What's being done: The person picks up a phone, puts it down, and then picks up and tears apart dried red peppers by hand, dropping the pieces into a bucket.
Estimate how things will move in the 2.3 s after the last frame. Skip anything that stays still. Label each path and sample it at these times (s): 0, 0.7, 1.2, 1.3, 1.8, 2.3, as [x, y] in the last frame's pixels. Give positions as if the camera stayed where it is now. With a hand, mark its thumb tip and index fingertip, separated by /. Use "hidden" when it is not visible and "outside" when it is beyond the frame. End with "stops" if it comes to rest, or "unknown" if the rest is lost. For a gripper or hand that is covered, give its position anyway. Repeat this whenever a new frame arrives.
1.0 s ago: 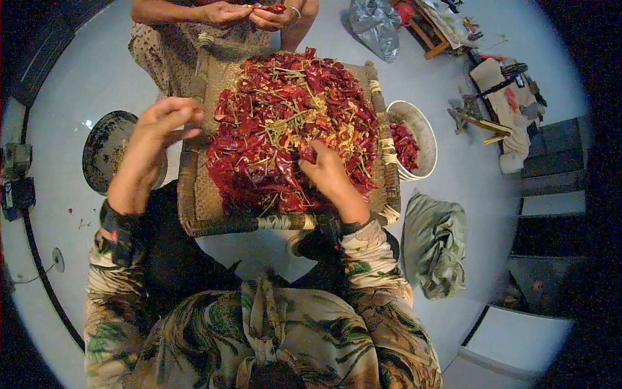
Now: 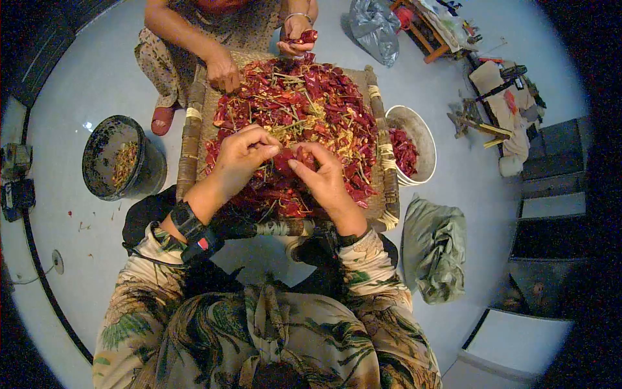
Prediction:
dried red pepper: [291, 159] [292, 161] [294, 165] [293, 166] [284, 167] [280, 172]
right hand: [290, 166]/[296, 148] [282, 171]/[289, 157] [281, 170]/[287, 156] [282, 170]/[288, 158] [284, 177]/[286, 167] [284, 182]/[283, 170]

